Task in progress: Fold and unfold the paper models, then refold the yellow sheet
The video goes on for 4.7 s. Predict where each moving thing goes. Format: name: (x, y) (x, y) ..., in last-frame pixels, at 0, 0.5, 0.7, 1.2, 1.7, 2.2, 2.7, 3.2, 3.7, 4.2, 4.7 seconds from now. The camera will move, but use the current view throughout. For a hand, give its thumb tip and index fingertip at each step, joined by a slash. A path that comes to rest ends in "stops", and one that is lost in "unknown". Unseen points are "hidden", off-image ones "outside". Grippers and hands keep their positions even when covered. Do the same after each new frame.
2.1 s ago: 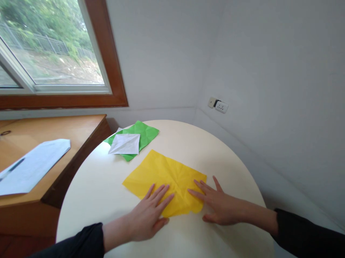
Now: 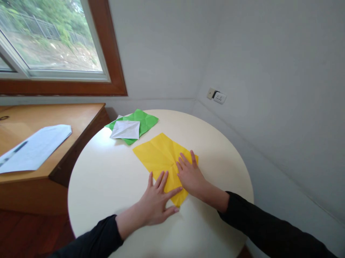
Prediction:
yellow origami paper sheet: (167, 165) (169, 163) (169, 162) (168, 162) (168, 159) (169, 156) stops
left hand: (179, 210)/(182, 188) (180, 211)/(183, 189) (181, 214)/(185, 191) (181, 214)/(187, 193) (172, 189)/(180, 179) (170, 185)/(181, 179) (174, 177)/(174, 179) (171, 175)/(167, 180) (171, 175)/(166, 179) (170, 175)/(166, 178) (169, 174)/(167, 176)
right hand: (177, 174)/(174, 166) (174, 171)/(171, 160) (175, 168)/(172, 158) (178, 157)/(176, 149) (178, 156)/(176, 147) (182, 157)/(178, 153) (183, 173)/(187, 175) (182, 170)/(187, 174) (182, 171)/(185, 172) (183, 171)/(181, 166) (183, 171)/(181, 166)

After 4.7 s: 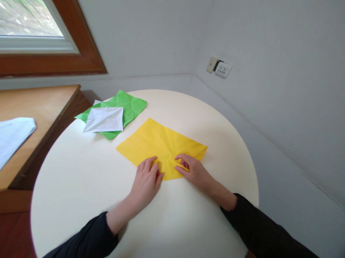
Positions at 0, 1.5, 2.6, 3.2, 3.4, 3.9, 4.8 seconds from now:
yellow origami paper sheet: (161, 149) (165, 147) (168, 144) (161, 144) (162, 144) (164, 141) (163, 141)
left hand: (161, 172)/(159, 175) (155, 165)/(155, 168) (152, 158)/(148, 167) (164, 177)/(168, 164) (161, 173)/(166, 166) (158, 172)/(163, 160) (157, 176)/(167, 165)
right hand: (177, 167)/(175, 161) (179, 164)/(176, 160) (178, 163)/(173, 159) (171, 173)/(165, 156) (186, 173)/(175, 156) (180, 158)/(182, 160) (175, 153)/(172, 149)

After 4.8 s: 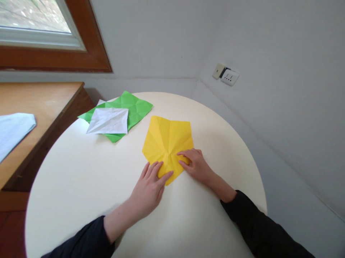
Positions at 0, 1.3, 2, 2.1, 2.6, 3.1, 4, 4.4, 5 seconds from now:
left hand: (161, 184)/(172, 173) (151, 174)/(159, 162) (154, 174)/(160, 162) (154, 173)/(161, 163) (155, 172)/(161, 166) (154, 172)/(159, 167) (153, 166)/(151, 172) stops
right hand: (181, 161)/(177, 156) (177, 176)/(168, 162) (176, 176)/(169, 164) (176, 175)/(170, 165) (177, 171)/(172, 167) (177, 170)/(172, 168) (178, 163)/(181, 168) stops

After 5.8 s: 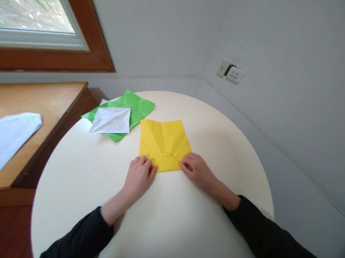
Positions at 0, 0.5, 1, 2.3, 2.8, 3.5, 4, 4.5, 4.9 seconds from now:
left hand: (156, 166)/(151, 171) (155, 166)/(151, 172) (155, 166)/(151, 172) (155, 166)/(151, 169) (179, 186)/(175, 166) unknown
right hand: (181, 163)/(185, 169) (181, 163)/(184, 169) (181, 163)/(185, 169) (183, 164)/(182, 163) stops

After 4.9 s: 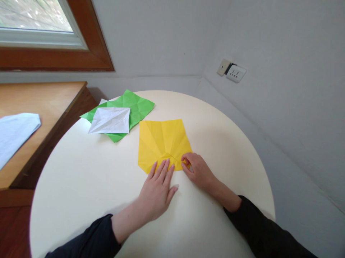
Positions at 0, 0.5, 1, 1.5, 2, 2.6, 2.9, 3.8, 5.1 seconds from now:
left hand: (178, 187)/(174, 166) (178, 187)/(174, 166) (178, 187)/(174, 166) (178, 187)/(174, 166) (175, 185)/(175, 166) (159, 173)/(163, 170) (158, 175)/(165, 172) (158, 179)/(166, 169) (160, 178)/(166, 165)
right hand: (184, 163)/(182, 163) (184, 163)/(182, 163) (184, 163)/(182, 163) (183, 163)/(182, 164) (179, 165)/(181, 165) (182, 167)/(181, 167) (184, 169)/(179, 169) (186, 169)/(178, 167) (181, 171)/(175, 160)

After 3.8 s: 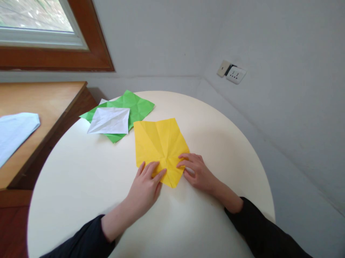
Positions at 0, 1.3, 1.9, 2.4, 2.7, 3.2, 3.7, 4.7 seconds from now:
yellow origami paper sheet: (161, 150) (165, 150) (165, 148) (165, 149) (165, 147) (167, 150) stops
left hand: (157, 180)/(166, 170) (159, 179)/(166, 166) (156, 173)/(161, 162) (155, 173)/(163, 164) (159, 170)/(160, 171) (156, 166)/(155, 157) (154, 165)/(153, 156) (149, 164)/(154, 157)
right hand: (185, 170)/(178, 168) (181, 172)/(174, 161) (182, 168)/(174, 161) (185, 166)/(178, 163) (183, 166)/(183, 167) (184, 162)/(183, 153) (187, 160)/(185, 152) (186, 162)/(182, 158)

